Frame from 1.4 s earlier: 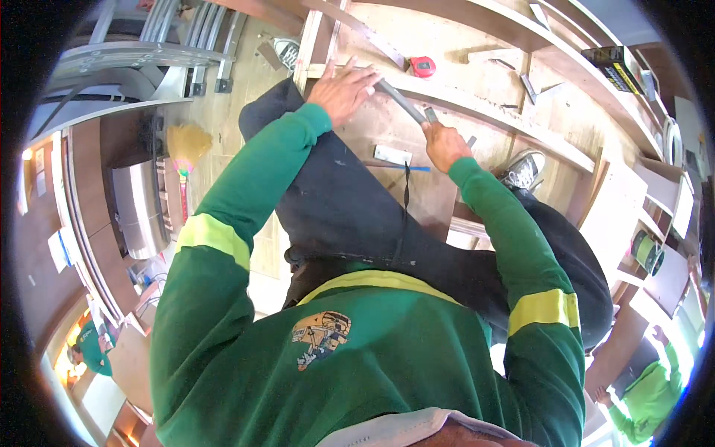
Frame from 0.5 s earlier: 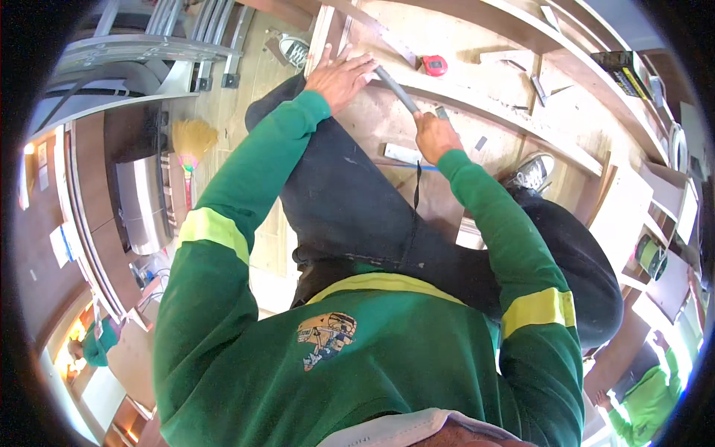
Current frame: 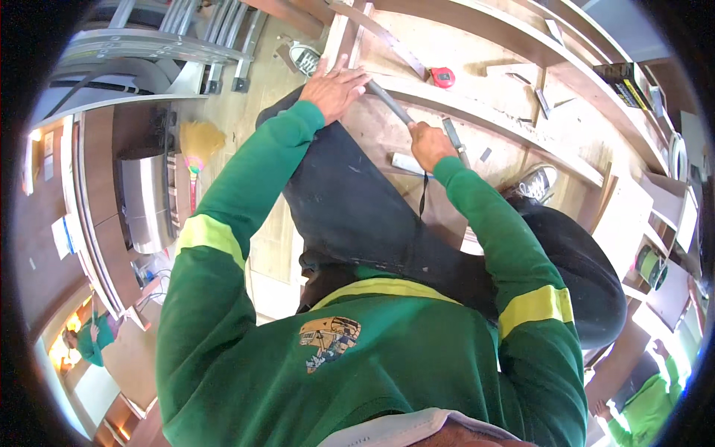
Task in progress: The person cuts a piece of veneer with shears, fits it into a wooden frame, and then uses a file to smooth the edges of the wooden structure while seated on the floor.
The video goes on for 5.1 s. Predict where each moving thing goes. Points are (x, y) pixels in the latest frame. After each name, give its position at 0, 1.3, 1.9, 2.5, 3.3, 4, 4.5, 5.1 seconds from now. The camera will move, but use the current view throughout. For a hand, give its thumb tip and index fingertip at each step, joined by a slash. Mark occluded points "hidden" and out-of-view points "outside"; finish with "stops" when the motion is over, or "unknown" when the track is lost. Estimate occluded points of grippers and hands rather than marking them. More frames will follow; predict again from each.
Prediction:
flat metal file: (393, 106) (415, 79) (405, 98) (402, 91) (380, 120) (696, 209) (684, 216) hidden
left hand: (360, 86)/(370, 69) (389, 58)/(397, 41) (373, 80)/(385, 62) (369, 75)/(378, 59) (340, 96)/(343, 80) (494, 137)/(483, 89) (542, 201)/(558, 188) (509, 136)/(519, 132)
right hand: (414, 124)/(421, 134) (417, 103)/(419, 112) (417, 123)/(424, 134) (417, 117)/(424, 123) (407, 132)/(414, 134) (688, 223)/(673, 229) (686, 229)/(670, 231) (688, 220)/(672, 234)

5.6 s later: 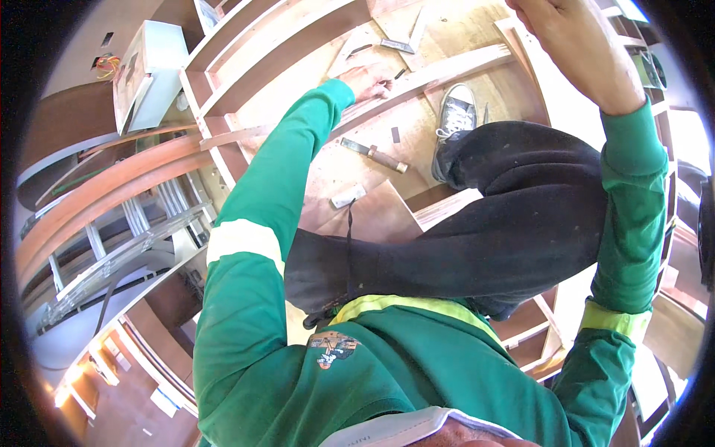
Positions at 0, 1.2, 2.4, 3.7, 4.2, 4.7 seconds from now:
flat metal file: hidden (463, 46) (422, 67) (435, 61) (410, 66) (405, 68)
left hand: (382, 96)/(383, 89) (334, 160)/(336, 145) (324, 176)/(324, 166) stops
right hand: outside/(529, 9) (468, 82)/(471, 89) (425, 108)/(435, 108) (430, 97)/(441, 100) (410, 104)/(418, 107) (407, 101)/(418, 103)

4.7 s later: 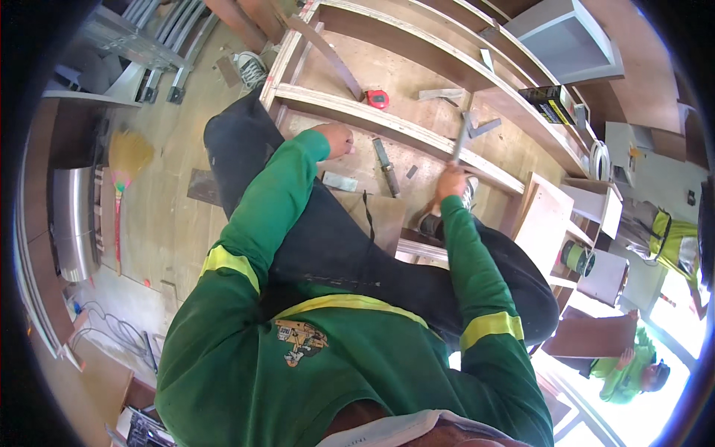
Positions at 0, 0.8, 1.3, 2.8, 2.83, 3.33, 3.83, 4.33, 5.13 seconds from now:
flat metal file: (460, 141) (442, 126) (430, 141) (433, 141) (440, 142) (498, 164) (494, 134) (458, 138) (465, 151)
left hand: (350, 151)/(345, 147) (366, 135)/(364, 121) (383, 187)/(395, 175) (378, 135)/(382, 111) (377, 135)/(382, 110) (452, 156)/(454, 126) (453, 127)/(455, 135) (362, 26)/(397, 32) (343, 117)/(327, 95)
right hand: (441, 160)/(441, 166) (440, 151)/(436, 158) (433, 169)/(433, 178) (433, 167)/(428, 176) (436, 166)/(431, 175) (487, 175)/(475, 178) (484, 145)/(468, 149) (455, 163)/(448, 167) (446, 164)/(438, 170)

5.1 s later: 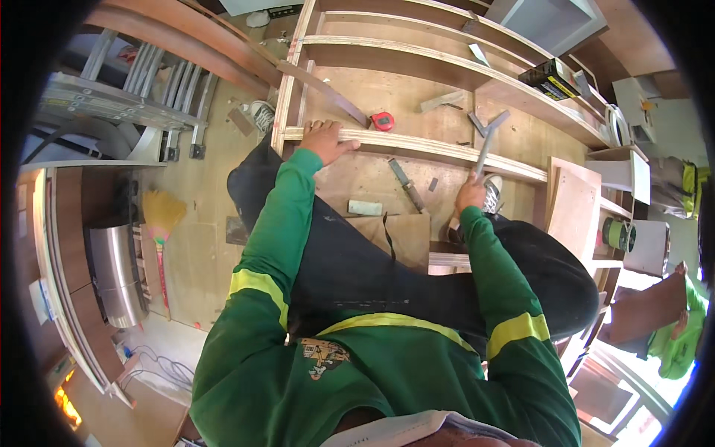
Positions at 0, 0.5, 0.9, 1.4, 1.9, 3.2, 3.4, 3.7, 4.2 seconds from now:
flat metal file: (484, 153) (429, 131) (361, 138) (315, 170) (406, 127) (358, 57) (372, 49) (311, 52) (326, 34)
left hand: (357, 145)/(338, 127) (313, 154)/(307, 140) (242, 130)/(230, 125) (292, 126)/(283, 109) (302, 146)/(298, 122) (283, 108)/(277, 123) (286, 108)/(281, 123) (283, 107)/(281, 123) (290, 106)/(285, 119)
right hand: (468, 171)/(462, 179) (420, 159)/(423, 170) (367, 162)/(375, 168) (343, 175)/(350, 179) (408, 152)/(414, 163) (361, 79)/(367, 85) (362, 70)/(366, 79) (327, 72)/(332, 76) (318, 59)/(329, 64)

